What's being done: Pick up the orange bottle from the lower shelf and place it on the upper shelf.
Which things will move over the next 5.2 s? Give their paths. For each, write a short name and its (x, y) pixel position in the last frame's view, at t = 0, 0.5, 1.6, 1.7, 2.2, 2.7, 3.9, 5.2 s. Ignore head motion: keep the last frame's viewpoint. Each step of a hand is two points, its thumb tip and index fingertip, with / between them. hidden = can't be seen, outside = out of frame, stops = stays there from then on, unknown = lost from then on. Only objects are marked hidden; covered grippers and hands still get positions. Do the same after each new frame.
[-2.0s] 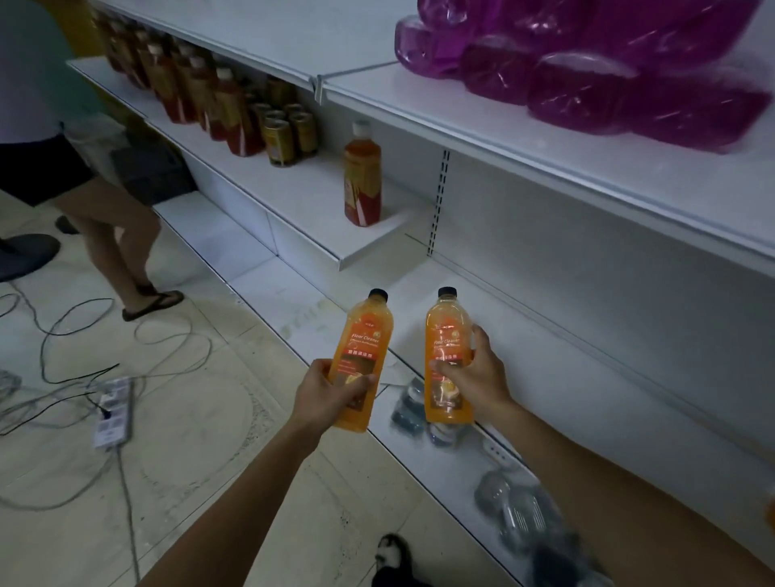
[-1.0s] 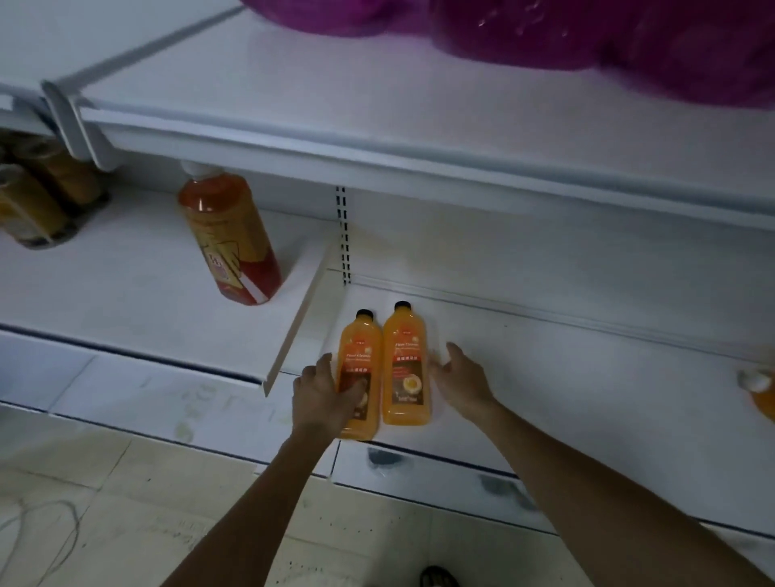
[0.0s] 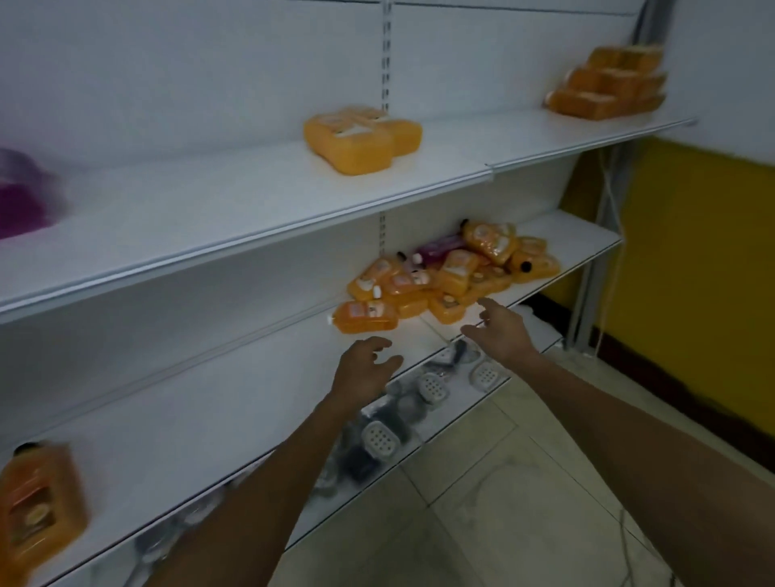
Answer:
clear orange bottle with white cap: (364, 316) (364, 316) (368, 318) (369, 321) (374, 342) (375, 344) (659, 188) (667, 6)
clear orange bottle with white cap: (406, 282) (406, 282) (404, 289) (407, 291) (415, 297) (422, 287) (692, 185) (677, 39)
left hand: (401, 355)/(391, 342) (418, 337)/(410, 331) (411, 323)/(383, 312) (407, 313)/(380, 311) (405, 332)/(368, 354) (406, 336)/(370, 350) (690, 207)/(645, 179) (688, 20)/outside
right hand: (461, 327)/(479, 300) (472, 318)/(478, 310) (418, 296)/(405, 271) (417, 298)/(405, 272) (419, 310)/(406, 277) (422, 299)/(415, 272) (685, 180)/(707, 154) (677, 27)/(686, 9)

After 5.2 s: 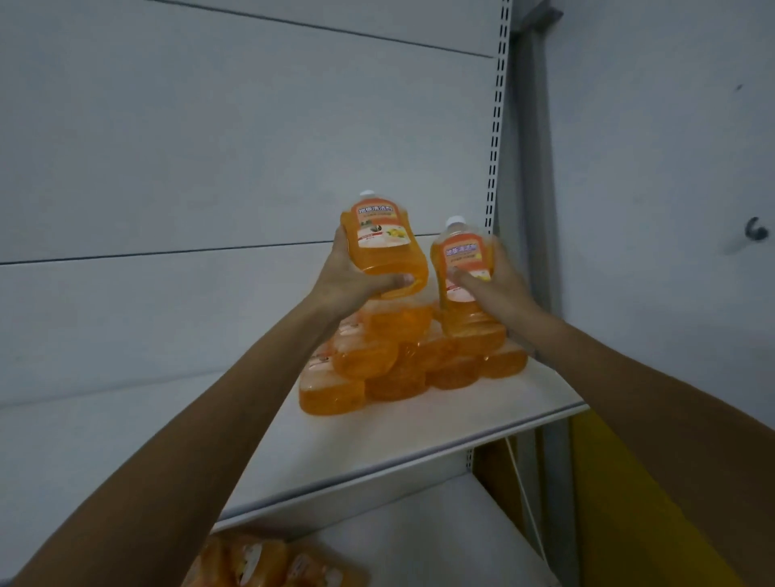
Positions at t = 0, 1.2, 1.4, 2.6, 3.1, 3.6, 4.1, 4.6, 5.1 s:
clear orange bottle with white cap: (383, 246) (417, 274) (417, 274) hidden hidden hidden hidden hidden hidden
clear orange bottle with white cap: (466, 281) (454, 302) (454, 302) hidden hidden hidden hidden hidden hidden
left hand: (409, 271)/(369, 222) (398, 279)/(356, 268) (379, 296)/(342, 281) outside outside outside outside outside outside
right hand: (450, 267)/(475, 238) (451, 243)/(456, 236) (437, 230)/(443, 206) outside outside outside outside/(210, 544) outside/(180, 565) outside

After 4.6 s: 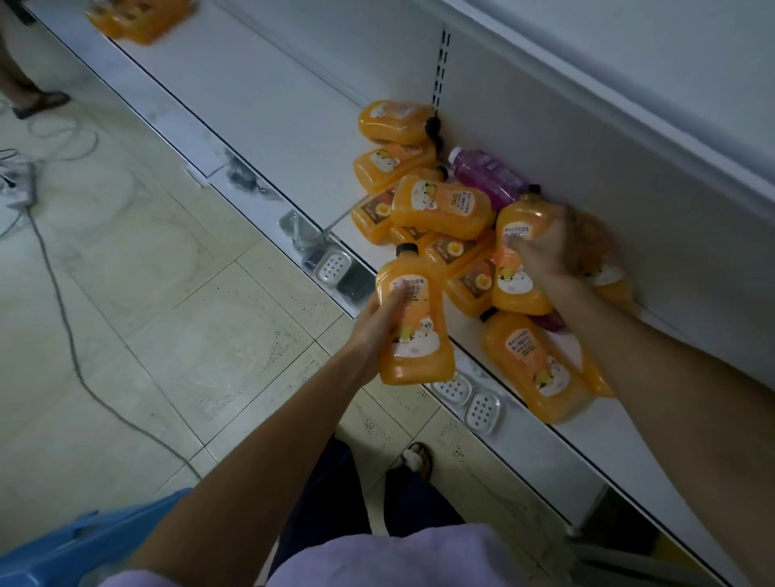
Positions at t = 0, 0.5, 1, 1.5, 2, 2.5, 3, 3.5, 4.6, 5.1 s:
orange bottle with black cap and cartoon label: (413, 317) (268, 267) outside outside outside outside outside outside stops
orange bottle with black cap and cartoon label: (524, 254) (359, 206) outside outside outside outside outside outside stops
left hand: (404, 284)/(407, 296) (265, 248)/(261, 242) outside outside outside outside outside outside (370, 258)/(388, 255) (419, 199)/(430, 189)
right hand: (497, 238)/(548, 210) (336, 187)/(367, 121) outside outside outside outside outside outside (527, 341)/(557, 331) (526, 304)/(543, 303)

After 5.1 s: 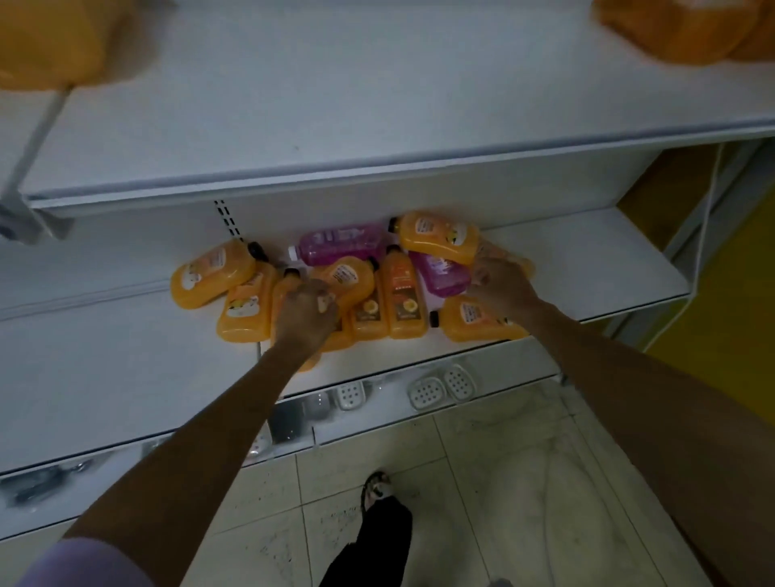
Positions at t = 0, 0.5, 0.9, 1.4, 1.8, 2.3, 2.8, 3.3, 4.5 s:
orange bottle with black cap and cartoon label: (337, 288) (336, 290) (348, 316) (332, 353) (119, 430) hidden outside outside outside
orange bottle with black cap and cartoon label: (478, 318) (477, 323) (477, 335) (462, 326) (351, 372) outside outside (190, 24) (179, 29)
left hand: (334, 301)/(329, 289) (339, 312)/(306, 274) (369, 327)/(337, 314) (367, 363)/(312, 344) (165, 474)/(54, 436) unknown
right hand: (466, 289)/(468, 279) (473, 333)/(472, 300) (456, 340)/(490, 311) (444, 347)/(456, 297) (315, 453)/(335, 305) outside outside outside (104, 322)/(68, 254)

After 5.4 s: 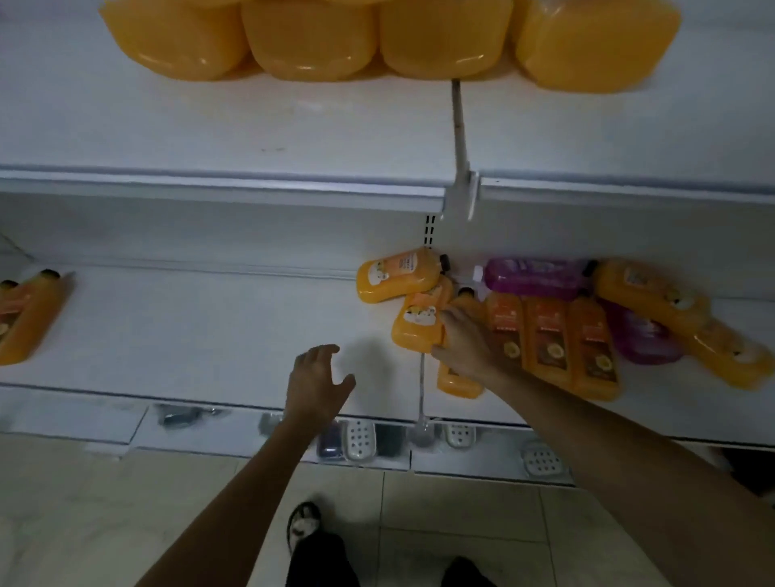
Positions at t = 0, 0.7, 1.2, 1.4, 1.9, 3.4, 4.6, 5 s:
orange bottle with black cap and cartoon label: (401, 274) (378, 295) (339, 365) (325, 382) (366, 416) outside outside outside
orange bottle with black cap and cartoon label: (423, 316) (412, 332) (406, 357) (388, 382) (431, 446) outside hidden outside
left hand: (351, 374)/(334, 346) (382, 316)/(375, 276) (357, 377)/(316, 344) (341, 390)/(305, 365) (390, 430)/(345, 396) outside outside outside
right hand: (428, 344)/(436, 310) (391, 347)/(406, 316) (378, 346)/(434, 320) (357, 371)/(422, 358) (384, 444)/(435, 404) outside outside outside

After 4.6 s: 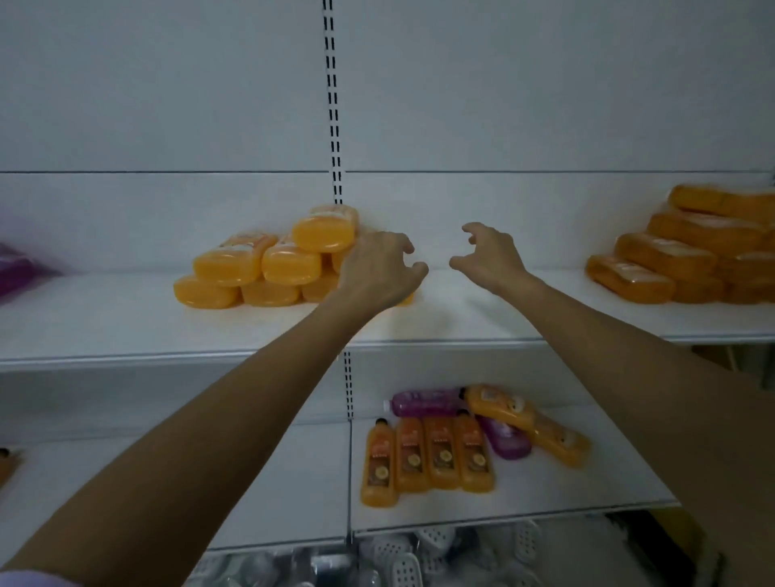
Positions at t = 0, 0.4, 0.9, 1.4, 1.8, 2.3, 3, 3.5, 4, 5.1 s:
orange bottle with black cap and cartoon label: (499, 405) (499, 405) (499, 405) (499, 405) (501, 403) (487, 422) (475, 474) (208, 583) outside (204, 224)
orange bottle with black cap and cartoon label: (558, 439) (558, 439) (558, 439) (558, 439) (558, 439) (558, 452) (543, 449) (335, 505) (139, 332) (269, 221)
left hand: (422, 253)/(410, 239) (485, 408)/(481, 395) (450, 468)/(454, 461) (496, 454)/(492, 439) (548, 413)/(523, 391) (516, 432)/(502, 413) (508, 465)/(462, 466) (270, 575)/outside (76, 460)/outside (205, 219)/(177, 208)
right hand: (450, 259)/(466, 223) (567, 377)/(575, 356) (561, 473)/(569, 452) (577, 474)/(588, 459) (584, 430)/(591, 424) (551, 459)/(560, 453) (543, 469)/(548, 448) (331, 545)/(339, 487) (120, 360)/(157, 264) (238, 203)/(274, 193)

